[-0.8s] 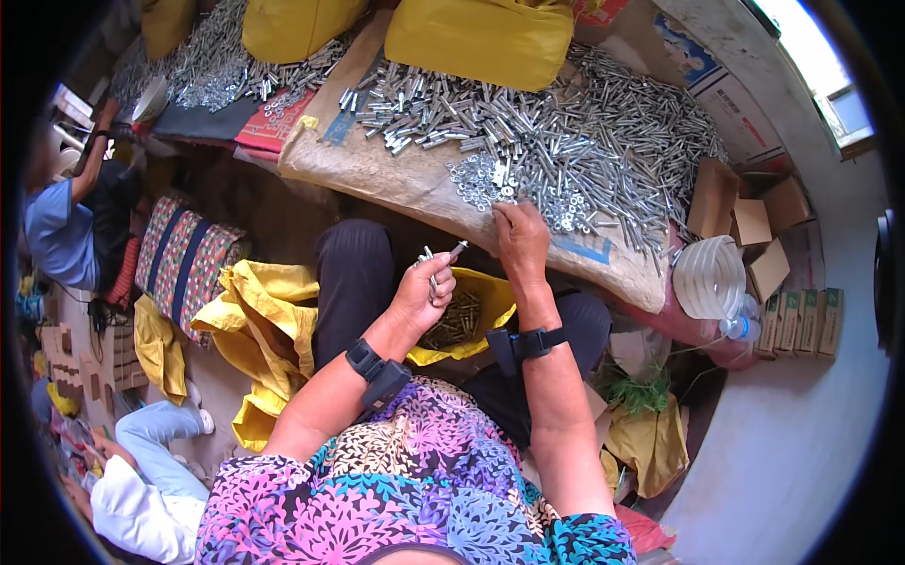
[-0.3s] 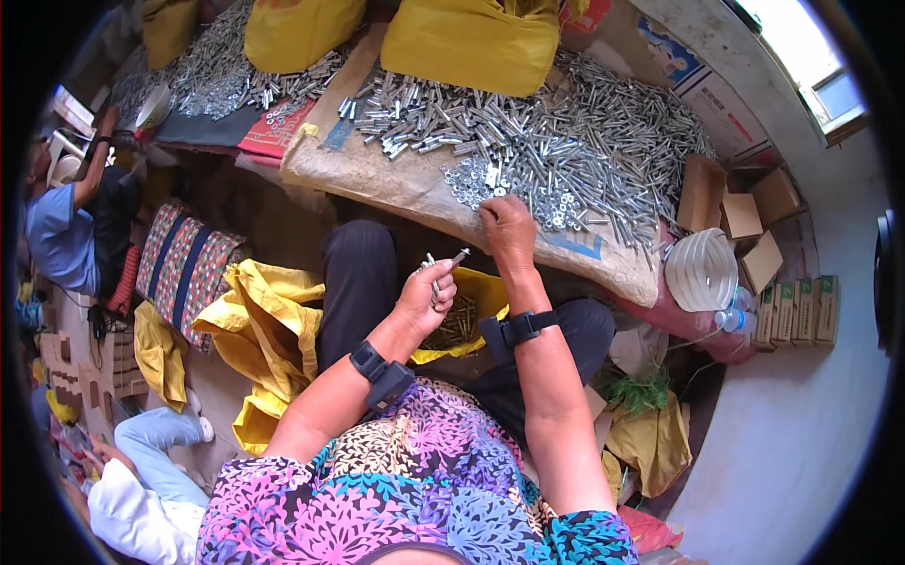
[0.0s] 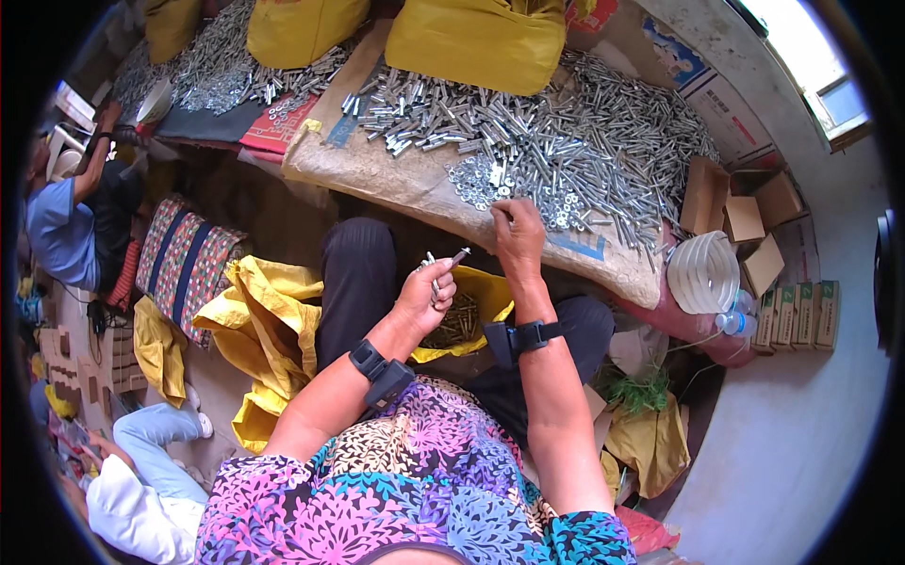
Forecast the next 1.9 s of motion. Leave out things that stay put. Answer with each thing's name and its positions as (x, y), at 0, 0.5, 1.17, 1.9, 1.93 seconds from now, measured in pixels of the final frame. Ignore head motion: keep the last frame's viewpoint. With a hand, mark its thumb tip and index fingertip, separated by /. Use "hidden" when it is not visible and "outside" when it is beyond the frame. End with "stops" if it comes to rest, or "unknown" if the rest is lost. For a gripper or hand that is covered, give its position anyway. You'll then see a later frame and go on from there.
small metal washer: (508, 216) (469, 255) (473, 259) stops
right hand: (496, 210)/(498, 208) (478, 254)/(477, 251) (552, 231)/(561, 223) (520, 245)/(519, 237) (507, 252)/(506, 243)

